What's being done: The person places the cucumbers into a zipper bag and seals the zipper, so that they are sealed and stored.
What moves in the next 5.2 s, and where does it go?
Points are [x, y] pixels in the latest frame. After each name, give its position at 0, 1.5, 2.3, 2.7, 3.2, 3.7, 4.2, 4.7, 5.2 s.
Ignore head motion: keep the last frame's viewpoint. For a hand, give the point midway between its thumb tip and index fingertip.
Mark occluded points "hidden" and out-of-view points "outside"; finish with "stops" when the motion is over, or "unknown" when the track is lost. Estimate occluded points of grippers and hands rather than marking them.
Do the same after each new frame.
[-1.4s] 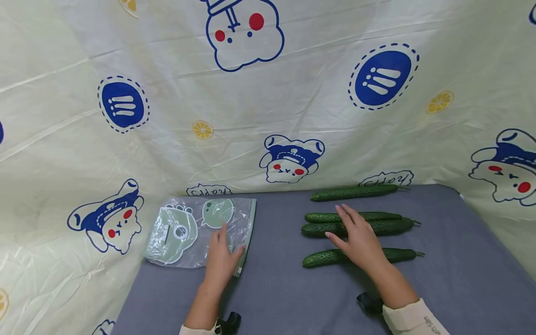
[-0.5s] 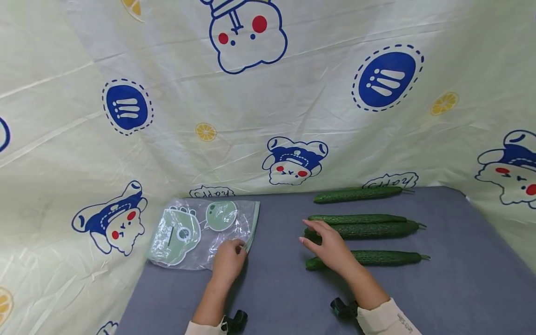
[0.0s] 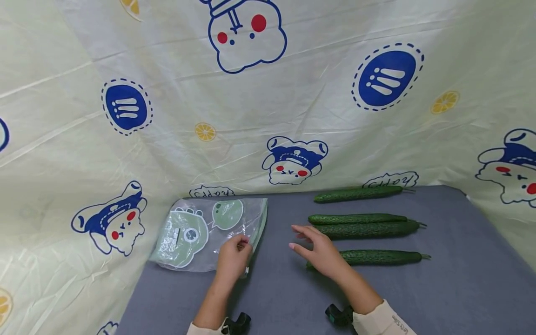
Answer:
clear zipper bag with green cartoon print: [211, 234] [235, 242] [240, 237] [243, 238] [243, 239] [243, 239] [239, 234] [236, 232] [234, 231]
left hand: [260, 243] [287, 246] [248, 230] [272, 235] [258, 231] [267, 229] [257, 231] stops
right hand: [299, 234] [289, 246] [300, 239] [305, 233] [303, 236] [303, 233] [322, 226] [346, 231] [370, 242]

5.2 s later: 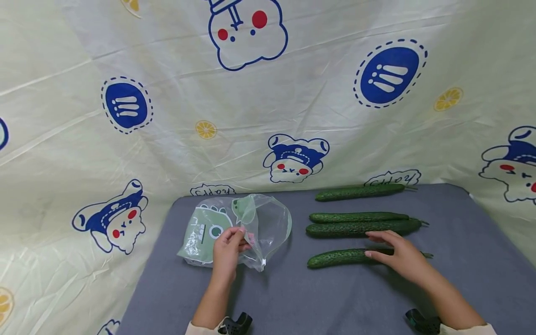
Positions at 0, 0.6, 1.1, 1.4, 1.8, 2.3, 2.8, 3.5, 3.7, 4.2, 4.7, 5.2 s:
long green cucumber: [363, 255] [364, 257] [364, 256] [364, 258] [362, 256] [354, 242] [339, 233] [319, 231] [312, 231] [303, 231] [295, 228] [281, 228]
left hand: [256, 229] [256, 229] [256, 229] [257, 229] [257, 229] [257, 229] [259, 229] [260, 230] [261, 230] [261, 229] [263, 230] [268, 231]
right hand: [372, 241] [393, 249] [396, 255] [397, 257] [396, 252] [390, 242] [377, 233] [351, 231] [344, 231] [338, 231] [334, 230] [322, 230]

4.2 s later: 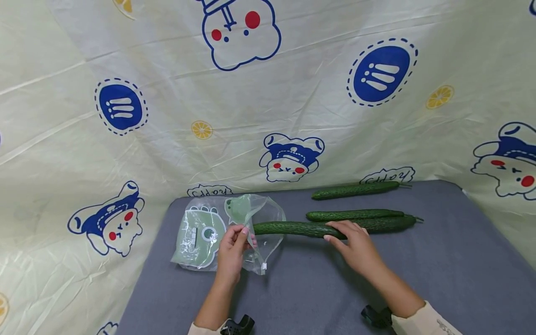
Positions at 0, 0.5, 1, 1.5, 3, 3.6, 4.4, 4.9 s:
long green cucumber: [299, 229] [291, 226] [278, 227] [268, 229] [266, 242] stops
left hand: [258, 228] [260, 229] [265, 230] stops
right hand: [334, 229] [330, 227] [318, 228] [304, 229] [291, 242] [280, 237] [273, 237] [282, 233]

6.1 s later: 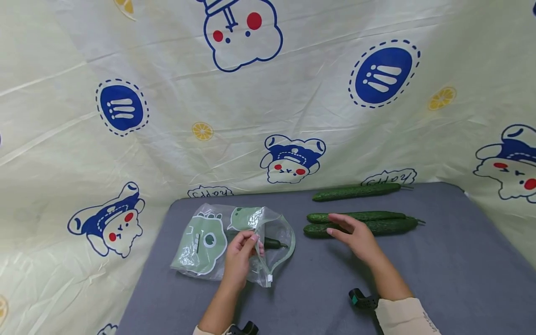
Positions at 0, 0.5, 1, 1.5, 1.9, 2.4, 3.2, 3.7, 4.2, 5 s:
long green cucumber: [362, 228] [362, 228] [362, 228] [359, 229] [359, 229] [362, 232] [363, 239] [363, 239] [358, 238] [342, 243]
right hand: [336, 220] [360, 214] [380, 209] [393, 206] [395, 213] [398, 229] [399, 239] [399, 239] [394, 239] [379, 242]

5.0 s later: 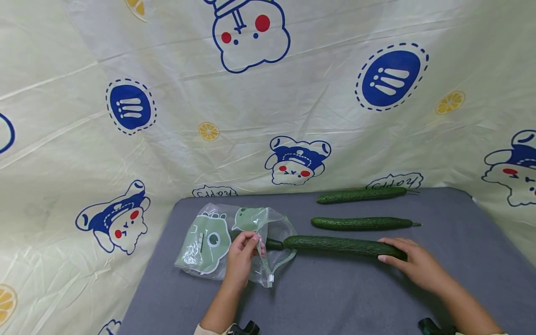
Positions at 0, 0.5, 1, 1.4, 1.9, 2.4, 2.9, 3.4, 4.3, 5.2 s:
long green cucumber: [346, 246] [330, 247] [314, 252] [303, 254] [288, 255] [290, 257] [292, 257] [282, 255] [273, 253] [273, 253]
right hand: [384, 246] [371, 247] [357, 249] [346, 252] [332, 252] [333, 256] [336, 256] [325, 254] [302, 252] [300, 250]

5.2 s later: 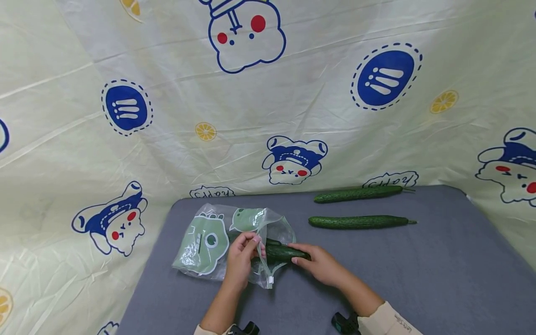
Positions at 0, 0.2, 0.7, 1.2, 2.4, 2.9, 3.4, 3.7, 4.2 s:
right hand: [298, 249] [294, 248] [283, 245] [282, 250] [283, 255] [300, 243] [315, 227] [324, 219] [341, 213]

